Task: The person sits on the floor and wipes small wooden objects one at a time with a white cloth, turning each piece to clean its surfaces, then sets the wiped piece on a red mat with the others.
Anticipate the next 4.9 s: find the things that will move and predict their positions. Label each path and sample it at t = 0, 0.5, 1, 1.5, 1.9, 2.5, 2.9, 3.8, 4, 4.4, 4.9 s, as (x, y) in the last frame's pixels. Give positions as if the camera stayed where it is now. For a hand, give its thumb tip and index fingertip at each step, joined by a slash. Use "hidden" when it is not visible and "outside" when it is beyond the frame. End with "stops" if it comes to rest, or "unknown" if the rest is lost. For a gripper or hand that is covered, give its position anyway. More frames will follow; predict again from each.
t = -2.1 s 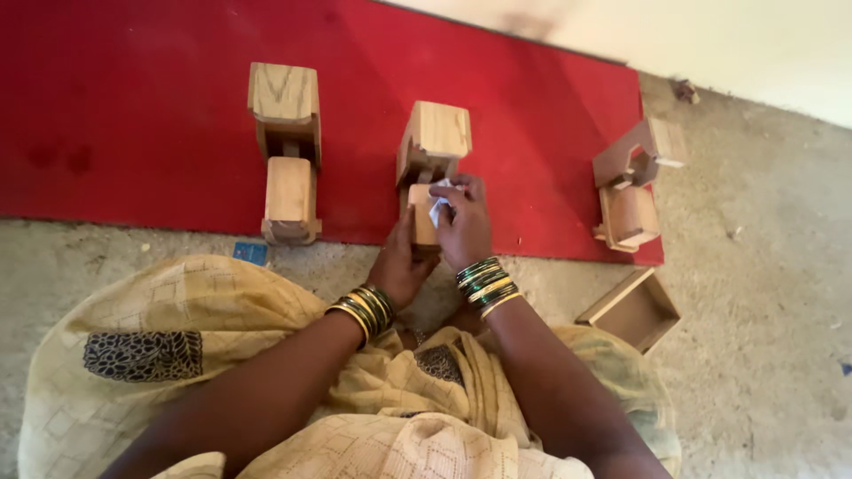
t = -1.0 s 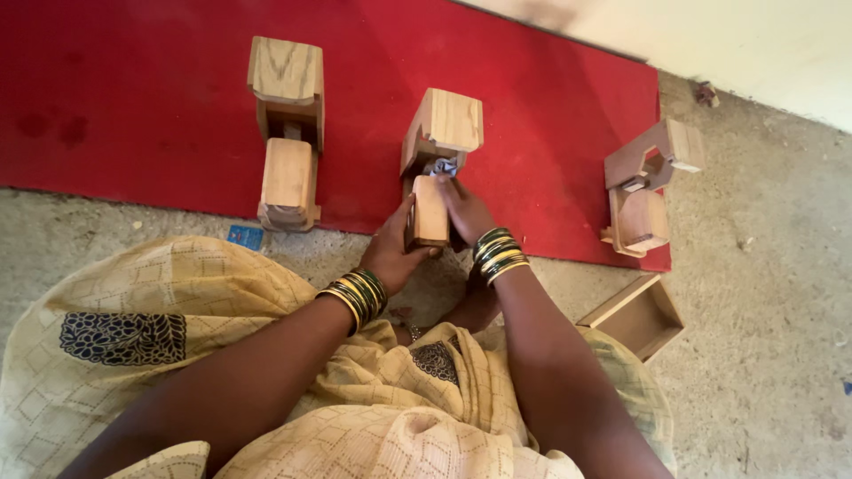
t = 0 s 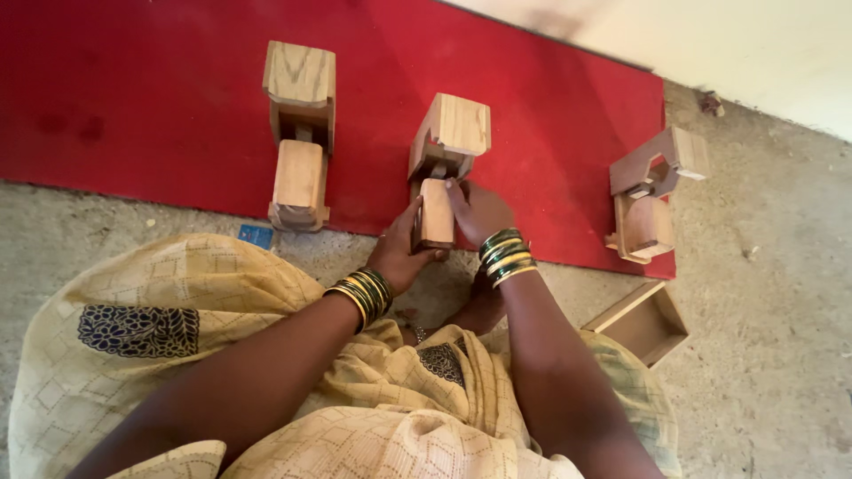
white cloth: (438, 170) (432, 165) (434, 164) (443, 164) (427, 170) (435, 164) (452, 164) (444, 172) (453, 180) (434, 173) (430, 171)
left hand: (441, 255)/(418, 193) (444, 252)/(420, 191) (446, 255)/(418, 194) (444, 254)/(419, 194) (443, 255)/(418, 199) (422, 225)/(414, 174) (437, 179)/(449, 165) (410, 152)/(449, 173) (418, 156)/(446, 174) (429, 183)/(430, 162) (433, 190)/(420, 175)
right hand: (451, 180)/(454, 184) (424, 188)/(432, 161) (427, 181)/(438, 176) (418, 180)/(432, 170) (407, 185)/(424, 181) (437, 250)/(446, 199) (425, 257)/(443, 207) (424, 250)/(443, 201) stops

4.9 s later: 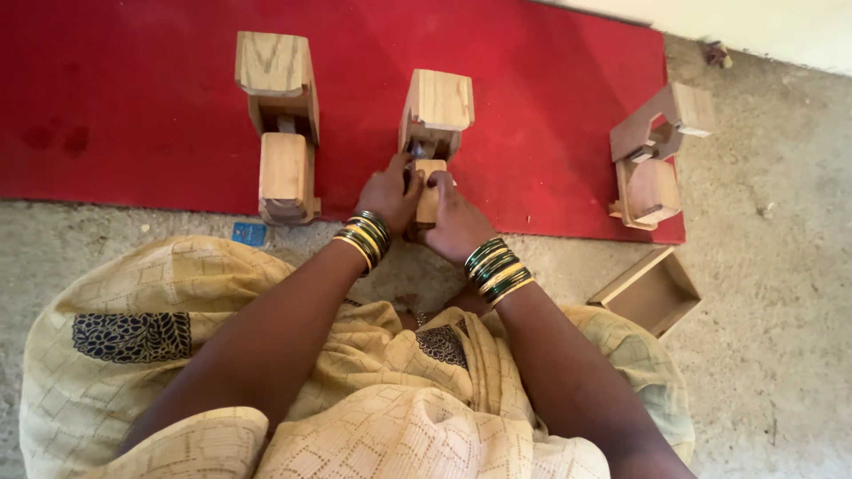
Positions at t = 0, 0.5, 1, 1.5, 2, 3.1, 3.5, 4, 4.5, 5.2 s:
white cloth: (418, 153) (434, 159) (450, 165) (466, 172) hidden (422, 155) (451, 149) (467, 151) (407, 161) (403, 144)
left hand: (423, 172)/(410, 157) (409, 157)/(406, 146) (410, 234)/(402, 204) (412, 213)/(404, 168) (439, 241)/(408, 170) (439, 243)/(406, 178) (437, 243)/(409, 178) (431, 242)/(409, 177) (439, 245)/(409, 177) (437, 247)/(407, 179)
right hand: (417, 232)/(437, 180) (425, 228)/(433, 182) (422, 225)/(432, 181) (474, 175)/(468, 161) (441, 200)/(441, 157) (414, 169)/(426, 157) (463, 147)/(469, 141) (467, 156)/(476, 155) (420, 173)/(413, 147) (418, 167)/(419, 140)

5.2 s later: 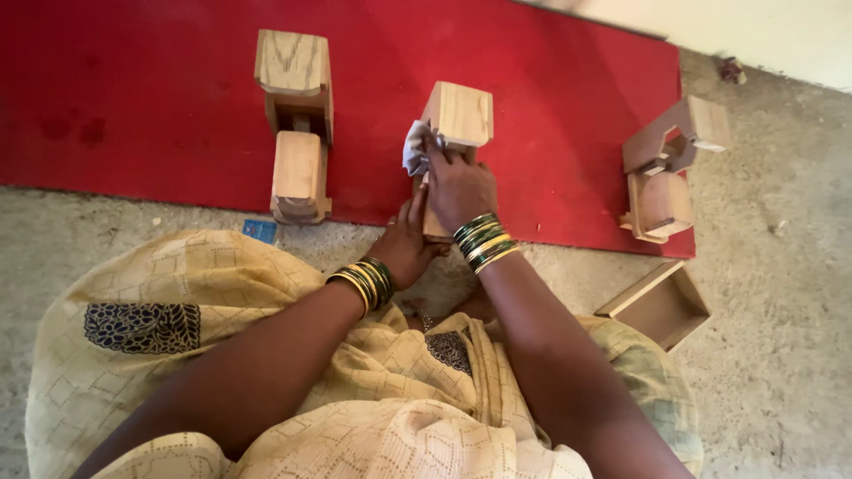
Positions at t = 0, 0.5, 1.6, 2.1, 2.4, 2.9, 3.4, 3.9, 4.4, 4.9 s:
wooden toy vehicle: (450, 152) (448, 152) (448, 156) (449, 156) (448, 156) (445, 156) (444, 160) (430, 158) (424, 210) (438, 213)
white cloth: (417, 148) (423, 167) (487, 150) (452, 165) (503, 136) (471, 88) (493, 261) (518, 212) (463, 234) (502, 200)
left hand: (446, 252)/(419, 183) (432, 196)/(428, 160) (463, 249)/(439, 175) (458, 250)/(439, 175) (460, 251)/(440, 176) (457, 252)/(439, 175) (466, 228)/(406, 156) (416, 245)/(410, 185) (392, 302)/(415, 229) (400, 305)/(424, 227)
right hand: (431, 171)/(432, 144) (439, 189)/(440, 168) (480, 149)/(491, 132) (466, 182)/(464, 167) (512, 137)/(513, 119) (462, 113)/(474, 93) (496, 263)/(499, 259) (534, 219)/(534, 211) (472, 238)/(469, 222) (501, 195)/(508, 170)

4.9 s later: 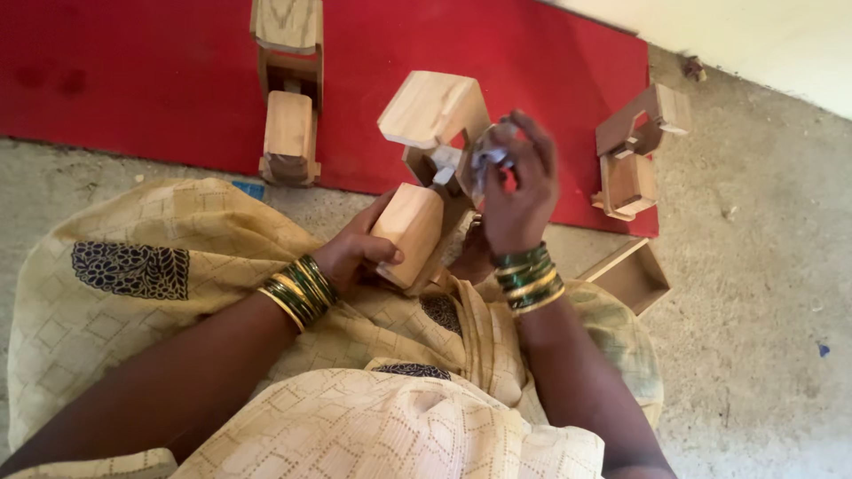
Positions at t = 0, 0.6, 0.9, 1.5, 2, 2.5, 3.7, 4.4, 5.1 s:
wooden toy vehicle: (427, 173) (419, 151) (405, 139) (412, 141) (450, 156) (421, 148) (442, 181) (435, 178) (451, 201)
white cloth: (489, 160) (425, 188) (414, 223) (447, 206) (461, 195) (473, 186) (464, 203) (453, 179) (423, 204)
left hand: (390, 257)/(413, 190) (390, 229)/(403, 167) (380, 212)/(394, 158) (391, 218)/(391, 156) (417, 197)/(387, 159) (414, 211)/(402, 173) (401, 215)/(406, 170) (397, 207)/(407, 178) (408, 230)/(409, 181)
right hand: (488, 156)/(496, 129) (424, 203)/(418, 187) (418, 227)/(411, 216) (469, 209)/(455, 192) (453, 190)/(446, 171) (479, 171)/(475, 161) (465, 207)/(461, 172) (461, 189)/(456, 172) (424, 212)/(424, 194)

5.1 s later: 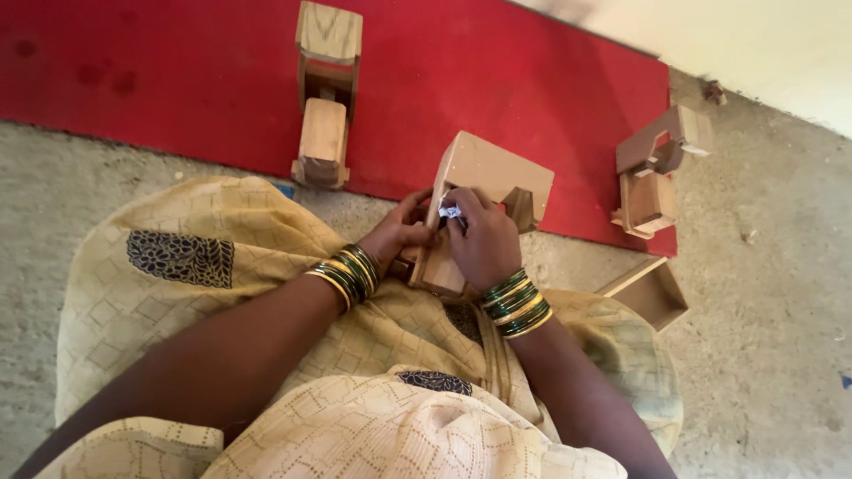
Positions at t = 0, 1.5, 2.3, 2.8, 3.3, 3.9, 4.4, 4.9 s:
wooden toy vehicle: (475, 210) (462, 219) (456, 184) (473, 202) (458, 180) (458, 167) (438, 161) (432, 146)
white cloth: (450, 210) (492, 161) (517, 198) (463, 204) (432, 208) (480, 175) (408, 235) (500, 237)
left hand: (432, 236)/(434, 190) (439, 246)/(435, 192) (411, 203)/(437, 210) (421, 221)/(443, 221) (407, 202)/(433, 206) (402, 194)/(445, 199) (398, 190)/(438, 195) (397, 202)/(432, 195)
right hand: (450, 219)/(452, 200) (498, 183)/(488, 158) (524, 192)/(527, 175) (478, 185)/(456, 198) (455, 220)/(443, 206) (488, 201)/(483, 182) (409, 263)/(402, 250) (521, 232)/(503, 226)

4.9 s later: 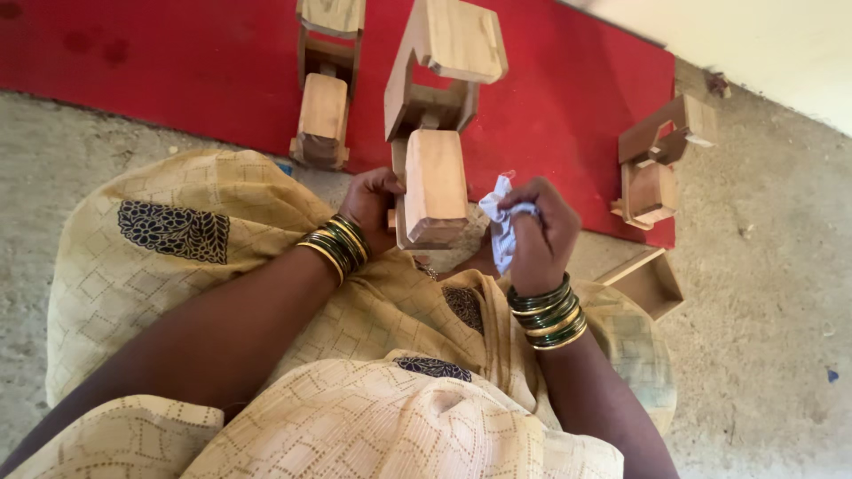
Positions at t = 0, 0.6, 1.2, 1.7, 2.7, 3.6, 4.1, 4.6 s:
wooden toy vehicle: (435, 126) (449, 148) (454, 158) (460, 170) (399, 80) (401, 79) (391, 78) (393, 77)
white cloth: (502, 221) (489, 251) (477, 278) (463, 266) (433, 232) (529, 196) (573, 180) hidden
left hand: (398, 183)/(434, 177) (406, 191)/(442, 189) (423, 169)/(449, 191) (454, 217)/(452, 193) (415, 147)/(374, 90) (374, 120)/(347, 55) (397, 158)/(397, 134) (395, 159)/(405, 116)
right hand: (524, 217)/(506, 210) (472, 224)/(447, 161) (456, 203)/(440, 189) (450, 203)/(444, 203) (412, 232)/(410, 219) (424, 245)/(420, 227) (585, 158)/(576, 155) (622, 187)/(665, 192)

